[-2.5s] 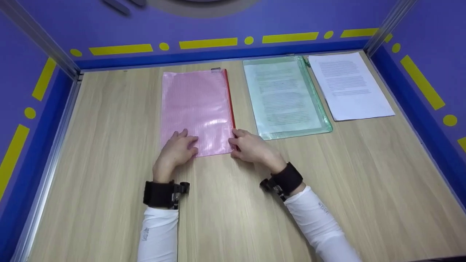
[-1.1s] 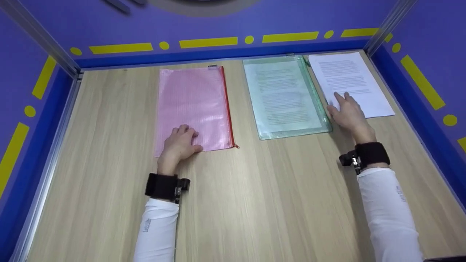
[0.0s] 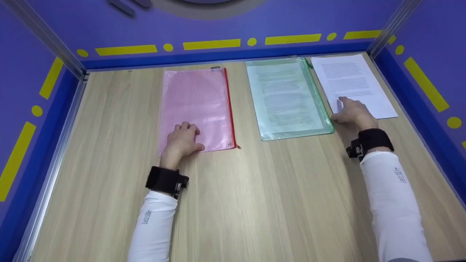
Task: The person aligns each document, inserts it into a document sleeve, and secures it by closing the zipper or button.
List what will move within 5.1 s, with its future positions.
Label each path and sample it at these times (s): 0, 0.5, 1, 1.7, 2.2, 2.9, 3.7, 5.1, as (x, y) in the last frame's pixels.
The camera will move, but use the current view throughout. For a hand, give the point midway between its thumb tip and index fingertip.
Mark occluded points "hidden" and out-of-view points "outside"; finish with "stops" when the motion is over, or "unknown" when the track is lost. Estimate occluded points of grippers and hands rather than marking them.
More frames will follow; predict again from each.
stack of white printed papers: (352, 87) (352, 87) (352, 87) (347, 86) (342, 79) (294, 87) (265, 109) (256, 110)
left hand: (204, 144) (204, 143) (204, 144) (204, 144) (204, 144) (204, 144) (225, 125) (237, 121)
right hand: (338, 110) (339, 114) (341, 107) (345, 107) (350, 86) (298, 99) (248, 118) (239, 146)

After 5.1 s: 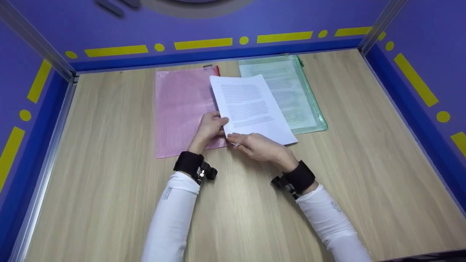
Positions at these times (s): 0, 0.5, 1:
stack of white printed papers: (249, 108) (236, 110) (232, 107)
left hand: (231, 121) (217, 120) (209, 118)
right hand: (233, 145) (233, 148) (263, 111)

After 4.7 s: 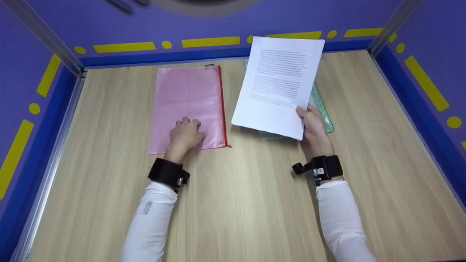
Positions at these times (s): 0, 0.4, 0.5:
left hand: (206, 131) (216, 123) (220, 122)

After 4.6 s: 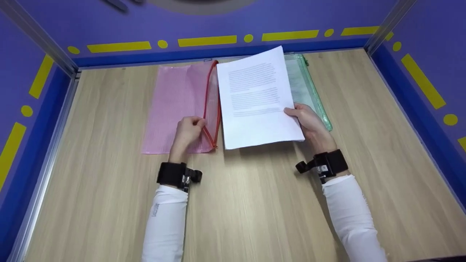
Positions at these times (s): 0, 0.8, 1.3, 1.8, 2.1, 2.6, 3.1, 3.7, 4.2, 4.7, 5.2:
stack of white printed papers: (257, 100) (254, 102) (248, 97) (243, 99) (242, 100) (242, 96) (243, 91) (245, 93) (243, 93) (240, 97) (231, 101)
right hand: (284, 110) (281, 110) (275, 109) (270, 111) (268, 111) (269, 105) (271, 103) (273, 102) (270, 101) (266, 106) (256, 110)

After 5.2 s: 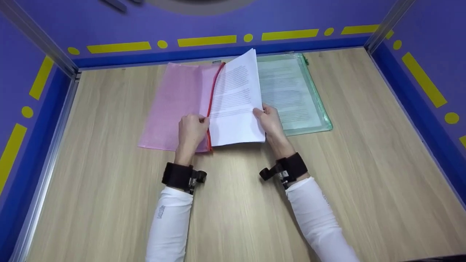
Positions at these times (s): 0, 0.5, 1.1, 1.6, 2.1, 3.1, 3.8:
pink document sleeve with red zipper: (183, 106) (180, 106) (183, 107) (184, 107) (185, 108) (193, 110) (195, 111)
stack of white printed papers: (231, 101) (226, 104) (221, 106) (217, 108) (216, 108) (201, 108) (195, 109)
left hand: (210, 123) (206, 122) (208, 122) (207, 122) (208, 122) (218, 121) (220, 121)
right hand: (256, 110) (250, 113) (244, 119) (245, 120) (247, 123) (232, 124) (224, 125)

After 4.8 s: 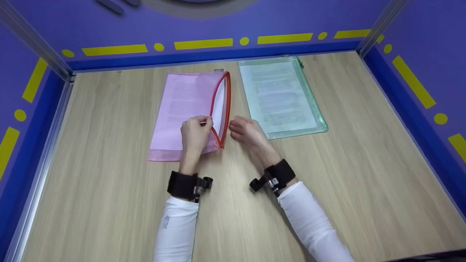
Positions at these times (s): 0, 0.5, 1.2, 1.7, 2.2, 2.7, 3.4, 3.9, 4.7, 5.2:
left hand: (214, 121) (222, 126) (221, 141) (222, 139) (217, 129) (218, 125) (221, 128) (221, 128) (225, 130) (227, 131)
right hand: (237, 120) (231, 124) (232, 121) (236, 116) (239, 114) (236, 117) (226, 130) (228, 129) (235, 128) (241, 129)

